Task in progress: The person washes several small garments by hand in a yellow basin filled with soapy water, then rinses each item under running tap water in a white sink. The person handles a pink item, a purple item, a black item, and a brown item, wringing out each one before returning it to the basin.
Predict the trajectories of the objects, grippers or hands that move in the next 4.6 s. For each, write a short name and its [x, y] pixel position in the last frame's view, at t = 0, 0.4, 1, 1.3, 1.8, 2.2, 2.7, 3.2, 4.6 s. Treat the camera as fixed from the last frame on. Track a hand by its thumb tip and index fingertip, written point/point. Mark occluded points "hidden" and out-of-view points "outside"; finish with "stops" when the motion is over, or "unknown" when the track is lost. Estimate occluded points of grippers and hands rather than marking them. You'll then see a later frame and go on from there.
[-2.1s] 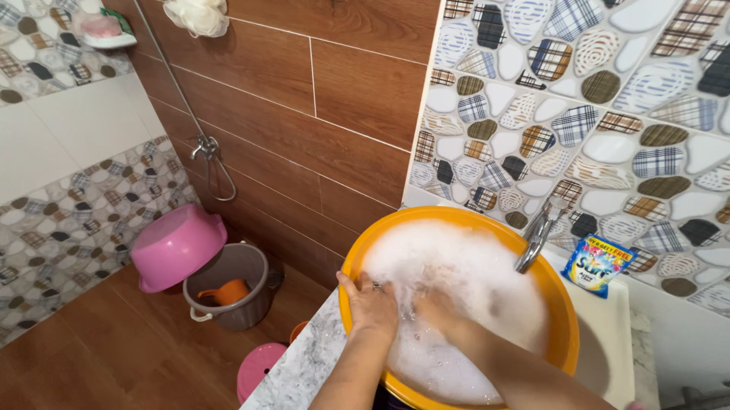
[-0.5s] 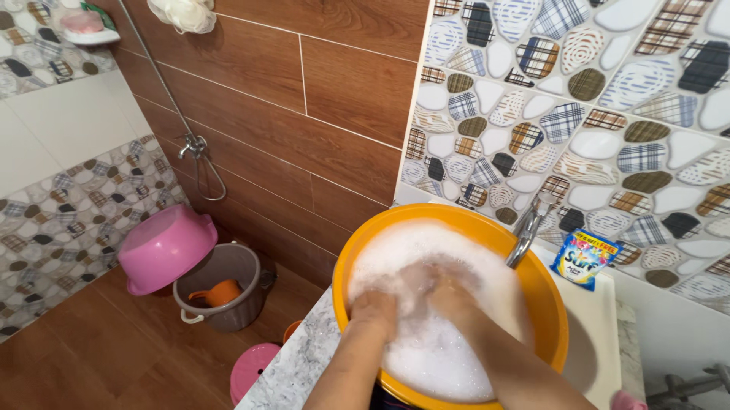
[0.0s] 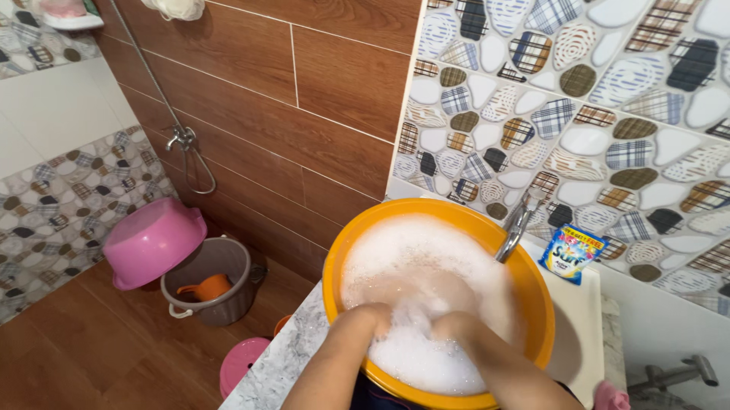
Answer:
left hand: [385, 331]/[383, 324] [383, 345]/[388, 296] [383, 278]/[390, 236] [392, 301]/[406, 254] [376, 281]/[375, 242] [379, 277]/[374, 244] [375, 278]/[375, 244] [379, 295]/[384, 269] [390, 312]/[390, 302]
right hand: [424, 323]/[428, 298] [416, 317]/[426, 292] [414, 305]/[421, 271] [414, 318]/[415, 288] [415, 292]/[417, 251] [396, 304]/[395, 279] [392, 270]/[399, 268] [401, 312]/[399, 300] [436, 369]/[417, 361]

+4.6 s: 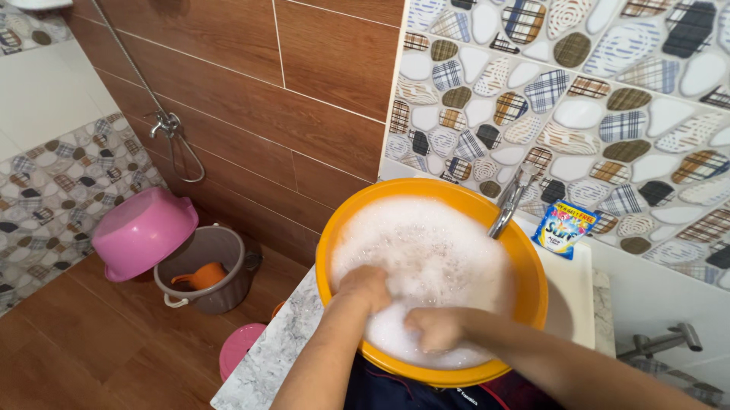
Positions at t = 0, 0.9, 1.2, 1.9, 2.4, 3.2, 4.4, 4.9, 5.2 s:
yellow plastic basin: [431, 281] [431, 281] [431, 281] [431, 281] [431, 281] [431, 281] [407, 284] [389, 239] [393, 225]
left hand: [382, 294]/[382, 284] [381, 270]/[371, 257] [376, 269]/[371, 254] [377, 271]/[371, 251] [359, 261]/[351, 245] [352, 260]/[335, 233] [327, 218]/[326, 215] [336, 182]/[336, 176] [343, 174]/[345, 165]
right hand: [429, 347]/[410, 340] [384, 278]/[386, 276] [385, 275]/[386, 269] [399, 282]/[397, 259] [439, 291]/[440, 267] [402, 304]/[399, 271] [524, 324]/[544, 309] [490, 291]/[507, 282] [485, 275]/[498, 265]

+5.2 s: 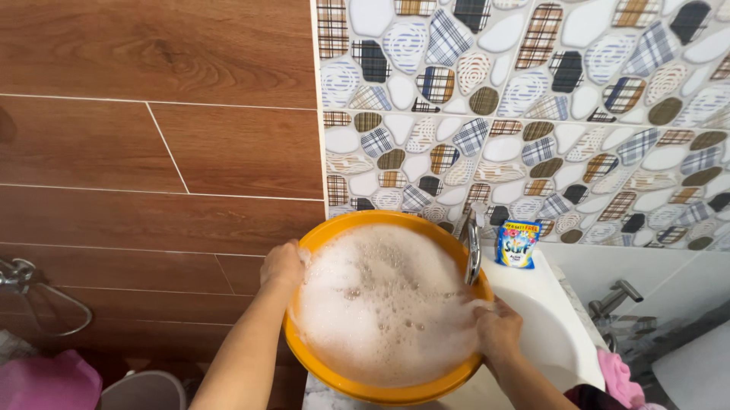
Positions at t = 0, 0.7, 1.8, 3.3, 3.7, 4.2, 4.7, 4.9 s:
yellow plastic basin: [388, 305] [381, 316] [398, 347] outside outside outside outside outside
small pink garment: [617, 377] [617, 377] [617, 377] [617, 377] [617, 377] [617, 377] [579, 347] [598, 330]
left hand: [300, 260]/[297, 249] [279, 289]/[281, 286] [297, 303]/[299, 305] outside outside outside outside outside
right hand: [476, 309]/[480, 293] [471, 330]/[477, 318] [503, 374]/[497, 374] outside outside [514, 312]/[502, 309] [606, 338]/[606, 332] [592, 305]/[587, 303]

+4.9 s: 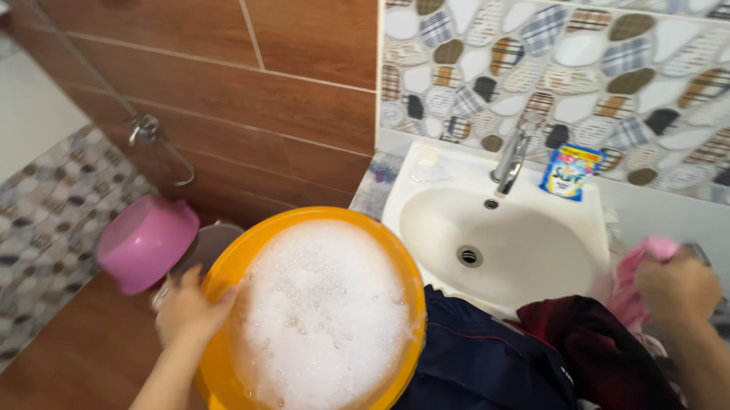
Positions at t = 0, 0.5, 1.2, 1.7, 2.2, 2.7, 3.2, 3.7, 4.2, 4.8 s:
yellow plastic basin: [313, 311] [343, 315] stops
small pink garment: [639, 279] [467, 239] [496, 227] [506, 218] [508, 205] [490, 217] [506, 213] [532, 228] [558, 236] [443, 345]
left hand: [233, 293]/[196, 271] [409, 212]/[411, 175] [525, 131]/[523, 121] [549, 145]/[534, 134] [457, 191]/[459, 212] [466, 205]/[462, 217] [468, 191]/[457, 217] [481, 168]/[486, 192] [520, 187]/[510, 191] [540, 285]/[508, 253]
right hand: [649, 261]/[644, 259] [492, 206]/[487, 217] [491, 224]/[480, 214] [500, 206]/[492, 208] [500, 187]/[485, 197] [458, 197]/[456, 205] [472, 193]/[466, 202] [481, 196]/[476, 212] [478, 189]/[468, 200] [606, 292]/[574, 282]

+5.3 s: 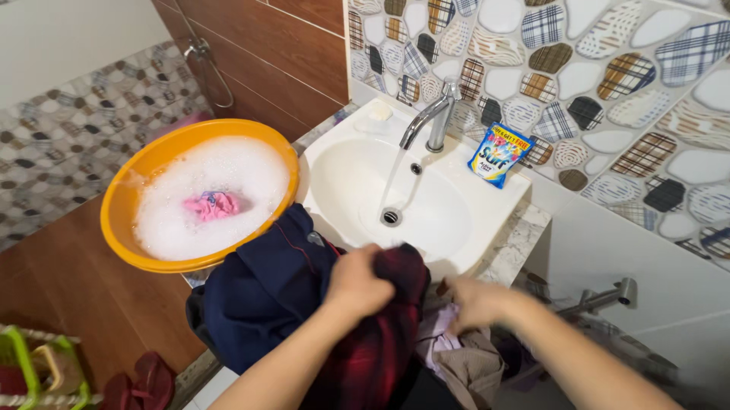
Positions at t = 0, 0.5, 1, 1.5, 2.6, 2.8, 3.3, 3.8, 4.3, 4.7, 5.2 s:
purple garment with black band: [443, 336] [467, 251] [484, 331] [447, 226] [373, 155] [347, 117] [377, 212] [382, 216] [369, 217] [378, 216] [381, 218]
red and black plaid shirt: [379, 325] [354, 314] [384, 324] [384, 324] hidden hidden hidden hidden hidden hidden hidden
black garment: hidden [486, 373] [487, 339] [488, 306] [274, 313] stops
left hand: [382, 280]/[384, 254] [428, 324]/[419, 286] [462, 362]/[457, 315] [520, 317]/[454, 267] [328, 181]/[269, 134] [273, 99]/[275, 86] [378, 205]/[370, 203] [369, 191]/[357, 195] [392, 186]/[376, 199] [358, 173]/[348, 194] [355, 191]/[360, 204]
right hand: [452, 331]/[449, 293] [478, 227]/[470, 214] [501, 276]/[497, 268] [474, 227]/[462, 232] [458, 27]/[418, 41] [415, 96]/[390, 97] [386, 169]/[374, 176] [391, 190]/[386, 176] [389, 174]/[376, 178] [381, 197]/[381, 197] [381, 170]/[369, 175]

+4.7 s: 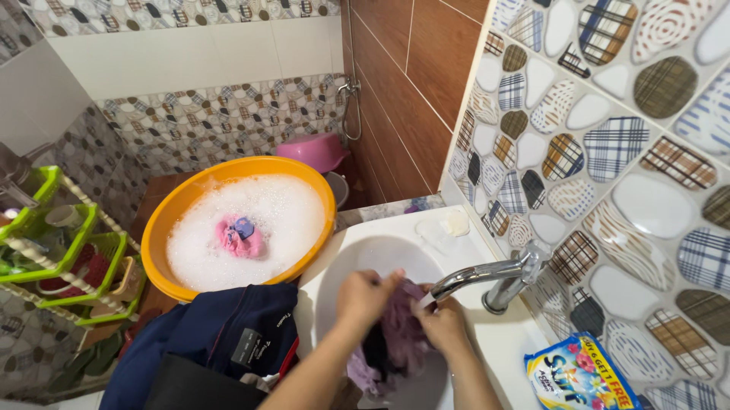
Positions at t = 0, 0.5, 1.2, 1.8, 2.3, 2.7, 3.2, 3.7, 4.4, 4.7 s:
purple garment with black band: [391, 334] [396, 337] [387, 325] [390, 335] [398, 333] [395, 342] [385, 327] [391, 312] [384, 350] [386, 333]
left hand: [397, 274]/[380, 288] [395, 285]/[396, 299] [374, 253]/[372, 254] [408, 279]/[412, 305] [402, 289]/[406, 296] [411, 313]/[381, 301] [350, 268]/[345, 260] [356, 236]/[374, 248] [396, 282]/[395, 298] [380, 261]/[374, 245]
right hand: [417, 307]/[419, 306] [427, 282]/[414, 278] [422, 309]/[420, 291] [418, 289]/[425, 300] [403, 283]/[410, 283] [448, 288]/[438, 298] [477, 295]/[472, 291] [499, 313]/[476, 299] [421, 288]/[413, 309] [442, 309]/[425, 291]

